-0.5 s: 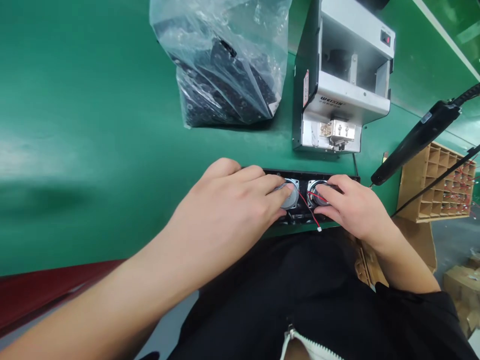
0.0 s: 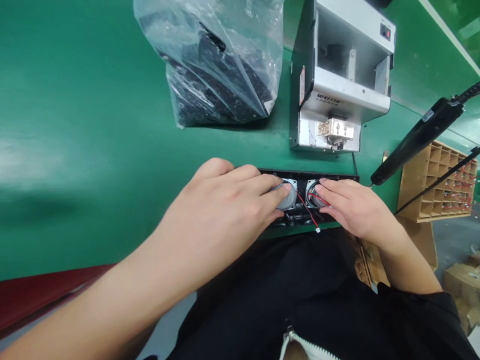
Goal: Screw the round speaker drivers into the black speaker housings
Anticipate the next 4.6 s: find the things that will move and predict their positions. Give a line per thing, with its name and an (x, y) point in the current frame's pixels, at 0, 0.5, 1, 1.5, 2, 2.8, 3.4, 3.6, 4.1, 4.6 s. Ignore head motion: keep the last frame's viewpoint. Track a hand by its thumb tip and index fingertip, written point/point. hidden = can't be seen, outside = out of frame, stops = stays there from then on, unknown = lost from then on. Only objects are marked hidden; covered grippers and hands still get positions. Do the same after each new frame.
black electric screwdriver: (416, 140) (416, 140) (415, 141) outside outside outside (479, 82) (476, 76) outside hidden
left hand: (277, 201)/(279, 198) (280, 201)/(284, 195) (280, 199)/(282, 197) (277, 198)/(284, 192) (261, 202)/(278, 194) (300, 200)/(310, 185) stops
right hand: (320, 208)/(313, 192) (327, 211)/(321, 194) (415, 145)/(402, 129) outside (370, 47)/outside (437, 143)/outside (315, 88)/(352, 13) (358, 63)/outside outside unknown

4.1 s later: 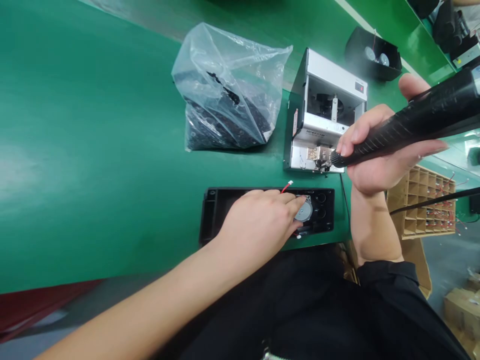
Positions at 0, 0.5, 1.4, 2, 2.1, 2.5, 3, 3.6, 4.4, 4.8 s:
black electric screwdriver: (416, 122) (432, 134) (394, 178) (385, 178) (382, 177) (383, 190) (392, 207) (429, 174) (402, 223) (382, 227)
left hand: (294, 220)/(301, 201) (294, 217)/(300, 201) (293, 216)/(298, 207) (295, 216)/(296, 205) (295, 216)/(298, 205) (295, 217)/(298, 209) (295, 215)/(297, 208) (293, 216)/(298, 207) (293, 218)/(296, 210) (292, 220)/(295, 212)
right hand: (434, 143)/(396, 75) (475, 179)/(414, 68) (430, 208)/(399, 146) (417, 205)/(390, 150) (415, 205)/(387, 150) (385, 216)/(343, 166) (343, 222)/(331, 168) outside/(445, 117) outside/(425, 188) (426, 245)/(384, 197)

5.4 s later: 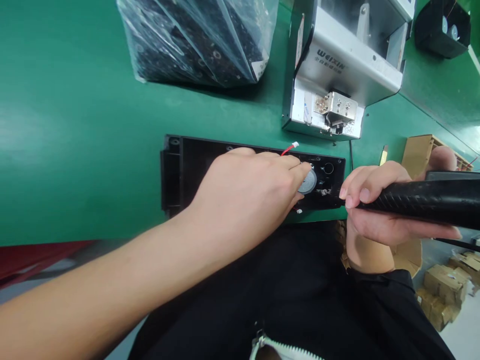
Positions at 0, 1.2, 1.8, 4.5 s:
black electric screwdriver: (427, 200) hidden outside (390, 136)
left hand: (294, 189)/(297, 181) (297, 185)/(300, 180) (283, 209)/(288, 192) (256, 202)/(259, 214)

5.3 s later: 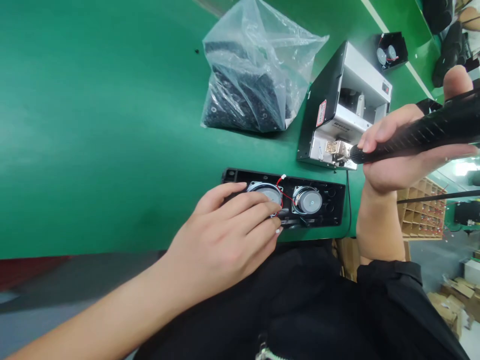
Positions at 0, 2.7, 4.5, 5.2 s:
black electric screwdriver: (424, 133) (393, 283) hidden (448, 128)
left hand: (277, 222)/(278, 230) (263, 207)/(283, 208) (261, 218)/(283, 189) (291, 224)/(300, 199)
right hand: (471, 123)/(404, 72) (296, 284)/(312, 250) unknown

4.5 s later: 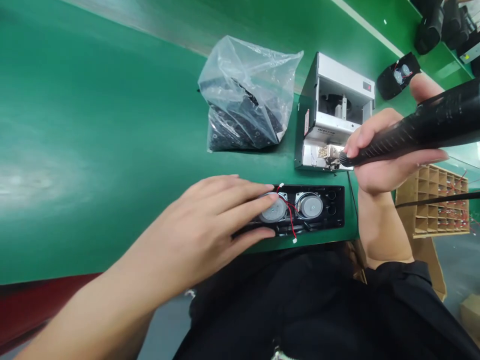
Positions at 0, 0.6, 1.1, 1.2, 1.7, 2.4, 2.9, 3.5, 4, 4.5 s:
black electric screwdriver: hidden (424, 114) (428, 119) (428, 116) (405, 180) (394, 175) (386, 180) (379, 185) (430, 122) (418, 133)
left hand: (263, 226)/(279, 198) (297, 230)/(301, 204) (299, 227)/(301, 216) (299, 227)/(301, 216) (298, 226)/(304, 214) (291, 230)/(303, 216) (296, 224)/(304, 211) (298, 226)/(304, 210) (304, 219)/(304, 212) (308, 212)/(313, 212)

